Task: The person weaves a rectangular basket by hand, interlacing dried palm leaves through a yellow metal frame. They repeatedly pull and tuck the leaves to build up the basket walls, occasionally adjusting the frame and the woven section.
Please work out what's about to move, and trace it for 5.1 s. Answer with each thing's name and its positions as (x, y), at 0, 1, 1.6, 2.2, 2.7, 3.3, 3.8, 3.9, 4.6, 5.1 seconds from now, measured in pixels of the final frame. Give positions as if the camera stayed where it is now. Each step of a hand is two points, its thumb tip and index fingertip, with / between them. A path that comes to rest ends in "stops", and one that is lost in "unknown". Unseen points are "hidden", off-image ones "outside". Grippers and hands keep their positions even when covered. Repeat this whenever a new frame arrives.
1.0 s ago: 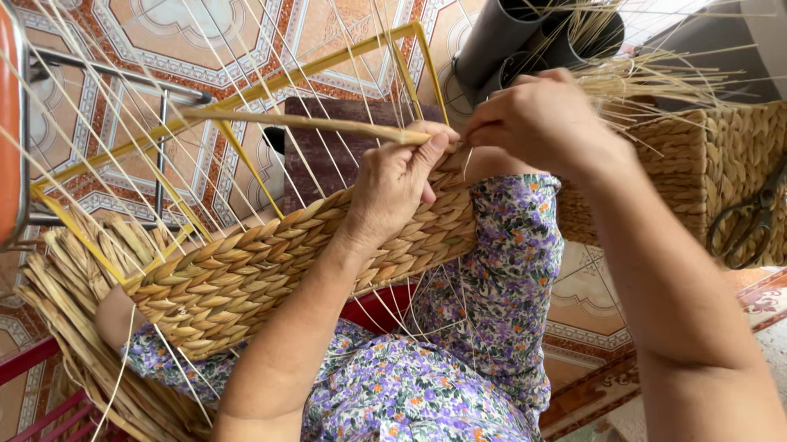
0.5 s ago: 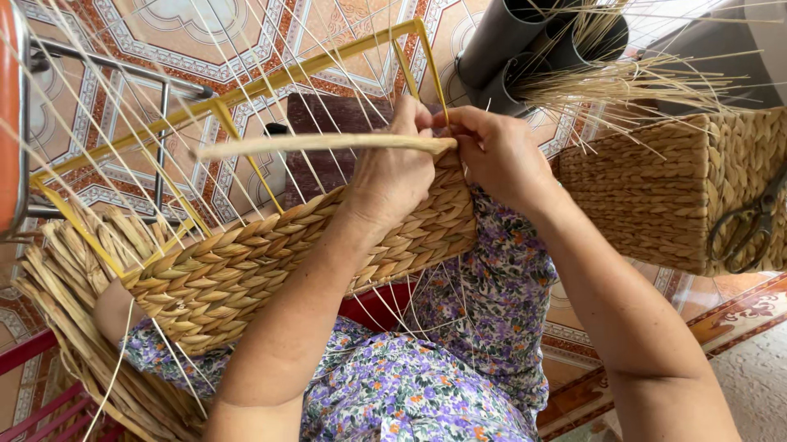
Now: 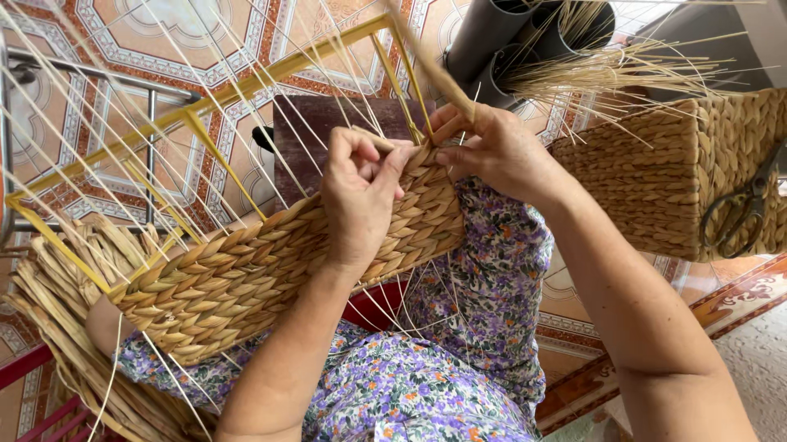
partly woven basket on yellow metal frame: (280, 231) (282, 230) (285, 224) (277, 229) (288, 236) (281, 229) (277, 235) (274, 236) (532, 169) (532, 169)
short dried palm leaf strip: (428, 64) (295, 173) (433, 45) (388, 161) (368, 135) (358, 169) (360, 193) (357, 196) (588, 192) (588, 192)
long dried palm leaf strip: hidden hidden hidden hidden hidden hidden hidden hidden (205, 257) (216, 203)
left hand: (404, 142)/(379, 152) (401, 175)/(379, 144) (415, 134)/(409, 107) (383, 177)/(372, 161) (363, 157)/(378, 138) (377, 163)/(366, 146) (352, 183)/(346, 174) (344, 194)/(339, 180) (193, 171)/(193, 165) (205, 167)/(196, 164)
right hand: (439, 155)/(434, 134) (420, 143)/(407, 122) (439, 119)/(432, 106) (413, 121)/(421, 112) (391, 142)/(388, 127) (388, 140)/(386, 134) (398, 122)/(400, 99) (405, 120)/(405, 92) unknown

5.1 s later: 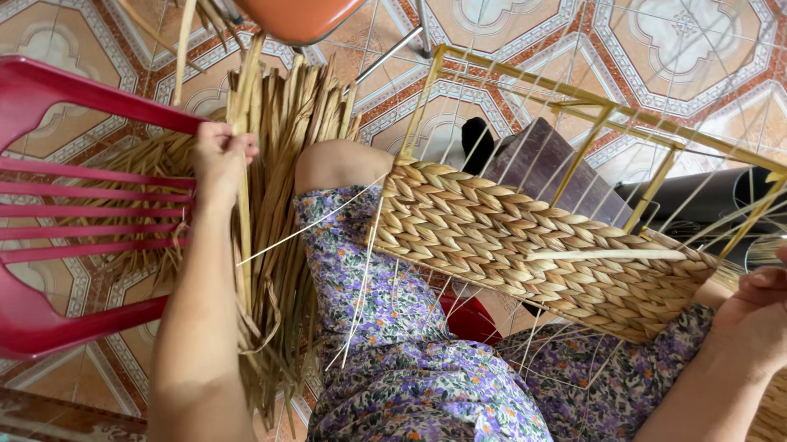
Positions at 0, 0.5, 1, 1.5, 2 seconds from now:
partly woven basket on yellow metal frame: (559, 221) (559, 221) (346, 204) (316, 217) (317, 216)
long dried palm leaf strip: (242, 172) (362, 168) (340, 231) (247, 228) (258, 221)
left hand: (242, 134)/(234, 129) (282, 231)/(293, 198) (331, 255)/(337, 237) (451, 195)/(448, 171) (466, 198)/(475, 154)
right hand: outside/(779, 270) (630, 257)/(651, 199) (499, 204)/(510, 178) (483, 174)/(487, 148) (498, 179)/(503, 174)

